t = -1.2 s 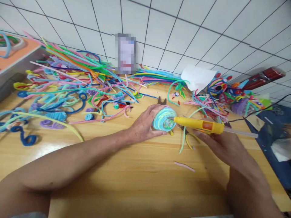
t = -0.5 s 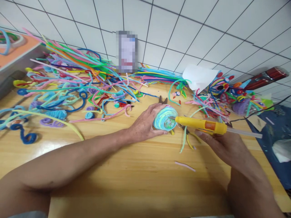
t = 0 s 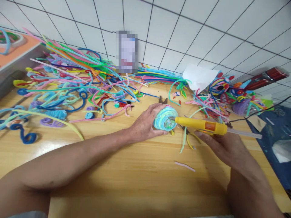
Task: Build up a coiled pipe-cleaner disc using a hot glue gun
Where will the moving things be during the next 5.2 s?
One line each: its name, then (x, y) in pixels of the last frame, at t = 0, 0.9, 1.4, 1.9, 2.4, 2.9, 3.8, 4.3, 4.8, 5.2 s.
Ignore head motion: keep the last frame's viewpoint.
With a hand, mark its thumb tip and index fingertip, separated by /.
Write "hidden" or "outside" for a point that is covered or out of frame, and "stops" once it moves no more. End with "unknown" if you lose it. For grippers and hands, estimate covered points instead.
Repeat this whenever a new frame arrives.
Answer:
yellow hot glue gun: (208, 127) (208, 126) (208, 126) (208, 126) (209, 127) (209, 126) (275, 137) (259, 137) (256, 136) (256, 136)
pale green pipe cleaner: (190, 116) (190, 116) (190, 116) (190, 116) (190, 116) (190, 116) (190, 116) (190, 116) (190, 121) (200, 120)
left hand: (167, 134)/(170, 105) (167, 134)/(170, 105) (167, 134)/(170, 105) (167, 134)/(170, 105) (167, 135)/(169, 105) (167, 134)/(170, 106) (164, 127)/(168, 106) (165, 129)/(169, 107) (164, 129)/(171, 108) (164, 131)/(171, 109)
right hand: (197, 130)/(198, 135) (197, 131)/(196, 134) (197, 130)/(196, 134) (197, 131)/(196, 133) (198, 131)/(196, 132) (199, 129)/(199, 131) (261, 130)/(258, 136) (249, 140)/(252, 143) (184, 136)/(186, 140) (193, 131)/(193, 138)

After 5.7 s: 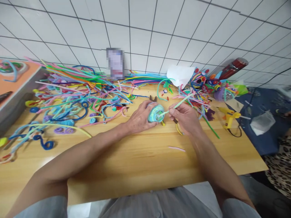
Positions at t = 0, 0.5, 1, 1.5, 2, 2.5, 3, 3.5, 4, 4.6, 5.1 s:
pale green pipe cleaner: (178, 105) (177, 102) (176, 103) (176, 103) (177, 103) (176, 103) (175, 102) (176, 99) (172, 112) (180, 112) (181, 114)
left hand: (157, 123)/(159, 104) (157, 123)/(159, 104) (157, 123)/(159, 105) (160, 122)/(159, 105) (156, 112)/(159, 106) stops
right hand: (168, 109)/(170, 109) (163, 109)/(167, 107) (161, 110)/(166, 108) (161, 109)/(165, 109) (162, 110)/(165, 108) (160, 110)/(164, 109) (185, 96)/(181, 109) (197, 96)/(199, 92) (166, 112)/(162, 111) (166, 115)/(160, 115) (163, 117)/(159, 114)

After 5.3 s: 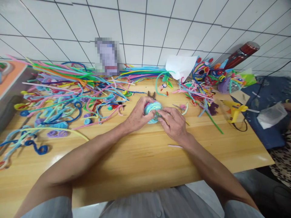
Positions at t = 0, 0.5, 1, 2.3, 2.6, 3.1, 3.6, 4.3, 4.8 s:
left hand: (155, 111)/(153, 103) (155, 109)/(154, 102) (154, 109)/(155, 102) (155, 125)/(155, 97) (152, 127)/(151, 95) (143, 120)/(148, 99) (140, 122)/(148, 100) (157, 117)/(160, 105) (156, 117)/(155, 103)
right hand: (160, 117)/(156, 111) (158, 119)/(156, 109) (157, 119)/(156, 109) (154, 121)/(156, 108) (155, 120)/(156, 107) (158, 119)/(158, 106) (155, 120)/(159, 108) (155, 123)/(155, 112) (165, 116)/(158, 113)

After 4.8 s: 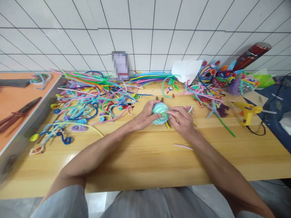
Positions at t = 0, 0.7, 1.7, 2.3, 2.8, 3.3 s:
pale green pipe cleaner: (187, 112) (187, 113) (186, 112) (188, 112) (187, 112) (183, 105)
right hand: (170, 116)/(164, 112) (160, 122)/(163, 111) (162, 121)/(161, 111) (163, 121)/(162, 111) (163, 121)/(162, 111) (193, 102)/(190, 98)

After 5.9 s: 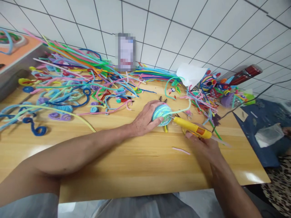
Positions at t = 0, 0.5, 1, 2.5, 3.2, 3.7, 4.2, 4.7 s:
yellow hot glue gun: (196, 130) (192, 128) (192, 129) stops

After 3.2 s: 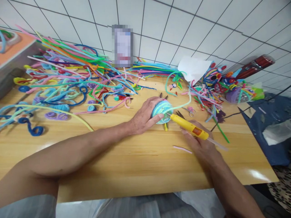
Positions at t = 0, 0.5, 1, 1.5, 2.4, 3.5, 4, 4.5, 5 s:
yellow hot glue gun: (193, 128) (193, 130) (193, 128) (194, 129) (193, 129) (200, 128) (228, 127) (250, 127) (243, 124)
pale green pipe cleaner: (185, 105) (185, 105) (185, 105) (186, 105) (186, 104) (186, 104) (186, 105) (187, 105) (174, 108)

